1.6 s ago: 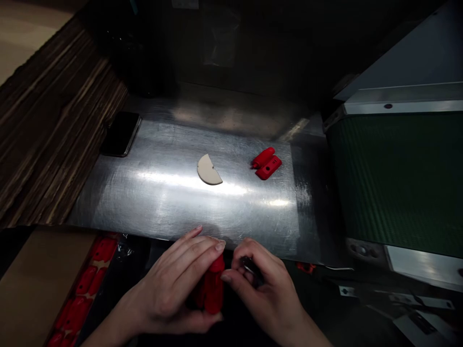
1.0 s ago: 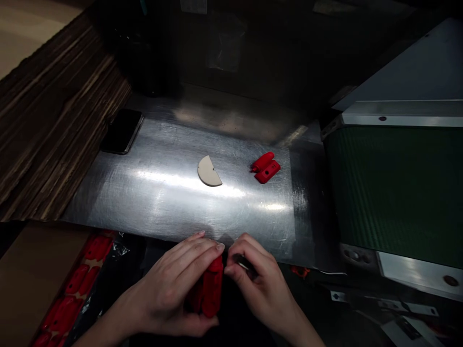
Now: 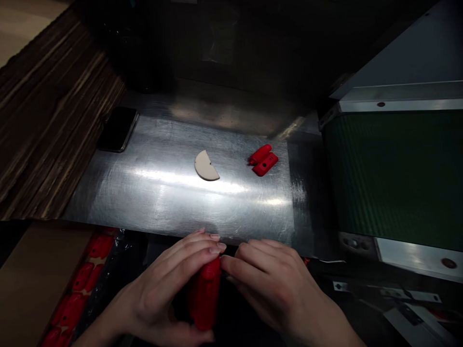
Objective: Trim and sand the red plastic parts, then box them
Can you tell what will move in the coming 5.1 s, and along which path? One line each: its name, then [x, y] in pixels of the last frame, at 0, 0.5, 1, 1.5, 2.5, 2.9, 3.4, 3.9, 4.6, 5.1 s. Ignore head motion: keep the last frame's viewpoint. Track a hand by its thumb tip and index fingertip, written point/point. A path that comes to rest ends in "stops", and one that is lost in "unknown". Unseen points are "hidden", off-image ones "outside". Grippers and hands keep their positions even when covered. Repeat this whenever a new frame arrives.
red plastic part: [205, 293] [205, 289] [204, 292] [206, 291] [209, 302] [209, 301] [210, 299] [214, 282] stops
metal tweezers: hidden hidden hidden hidden hidden hidden hidden [248, 270] [258, 197] [271, 202]
left hand: [208, 322]/[214, 254] [211, 312]/[216, 247] [207, 316]/[214, 253] [210, 316]/[215, 251] [210, 325]/[222, 261] [211, 326]/[223, 259] [212, 319]/[224, 258] [217, 298]/[222, 243] [217, 279]/[226, 261] [212, 280]/[220, 267]
right hand: [230, 274]/[222, 268] [233, 269]/[224, 265] [231, 274]/[223, 267] [233, 271]/[222, 262] [233, 277]/[233, 289] [236, 276]/[242, 291] [236, 279]/[245, 291] [222, 271]/[227, 267] [259, 200]/[257, 186] [234, 230]/[226, 215]

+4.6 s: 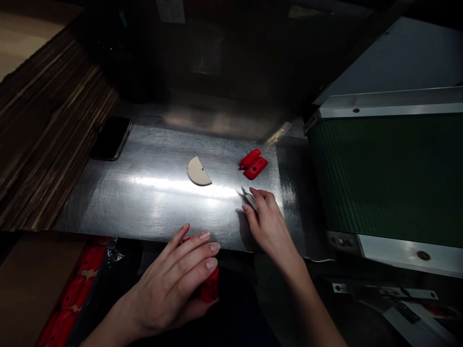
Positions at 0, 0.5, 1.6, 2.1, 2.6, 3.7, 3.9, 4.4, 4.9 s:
red plastic part: [208, 284] [206, 288] [184, 288] [178, 288] [174, 290] [171, 294] [202, 292] [229, 295] [185, 238]
metal tweezers: [250, 200] [263, 206] stops
orange air blow gun: [294, 261] [294, 261] [294, 261] [293, 265] hidden [287, 308] [316, 293] [300, 263] [294, 263]
right hand: [249, 203]/[248, 190] [224, 233]/[217, 219] [244, 271]/[239, 272] [279, 245]/[277, 245] unknown

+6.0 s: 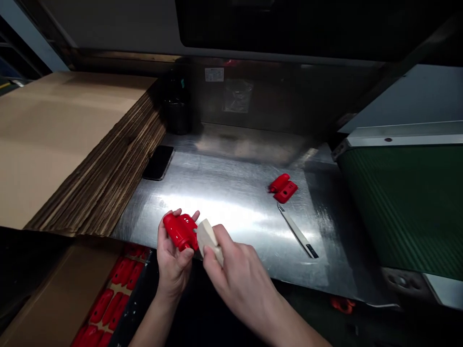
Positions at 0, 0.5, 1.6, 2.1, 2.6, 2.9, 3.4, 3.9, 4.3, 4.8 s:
red plastic part: [182, 231] [186, 234] [179, 235] [198, 214] [194, 197] stops
red plastic part: [283, 188] [283, 188] [283, 188] [283, 188] [280, 185] [254, 221] [230, 265] [235, 313] [238, 323] [239, 325]
metal tweezers: [297, 231] [297, 231] [297, 231] [297, 231] [297, 231] [296, 228] [295, 222] [265, 280] hidden hidden
beige half-round sanding pad: [208, 239] [210, 239] [248, 219] [257, 220] stops
left hand: [192, 243]/[175, 213] [196, 245]/[179, 214] [169, 245]/[173, 215] [177, 238]/[155, 209] [211, 262]/[208, 257] [251, 266]/[236, 216] [247, 304]/[226, 230] outside/[239, 262] outside/[247, 271] outside/[250, 273]
right hand: [207, 243]/[206, 242] [212, 244]/[208, 240] [250, 216]/[254, 218] [201, 209]/[193, 226] [275, 194]/[289, 174] [255, 243]/[266, 191] [289, 217]/[292, 218] [269, 282]/[267, 304] [252, 293]/[258, 312] [255, 298]/[251, 308]

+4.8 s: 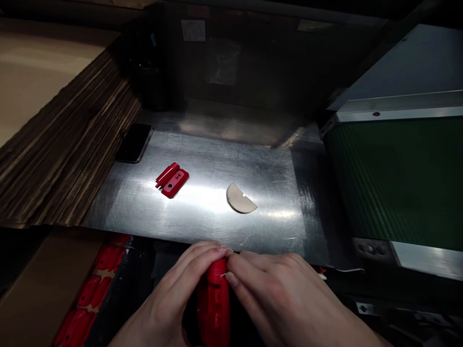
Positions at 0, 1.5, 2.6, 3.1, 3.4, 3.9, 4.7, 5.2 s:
red plastic part: [214, 303] [212, 264] [175, 218] [168, 221] [168, 219] [174, 222] [237, 292] [180, 268]
metal tweezers: hidden [276, 190] [287, 204] stops
beige half-round sanding pad: [240, 200] [240, 200] [207, 218] [197, 230] [197, 226] [233, 176] [243, 177] [243, 177]
orange air blow gun: [323, 271] [323, 271] [323, 271] [323, 271] [323, 271] [316, 270] [311, 270] [304, 303]
left hand: outside/[223, 254] [212, 322]/[206, 227] [194, 236]/[166, 200] [188, 237]/[161, 200] [188, 234]/[161, 199] [169, 234]/[168, 202] [240, 324]/[250, 279] [186, 269]/[184, 265]
right hand: [230, 277]/[227, 286] [273, 193]/[273, 186] [205, 234]/[202, 228] [199, 237]/[197, 231] [198, 237]/[196, 230] [232, 180]/[237, 179] [296, 252]/[294, 257] [297, 306]/[289, 285]

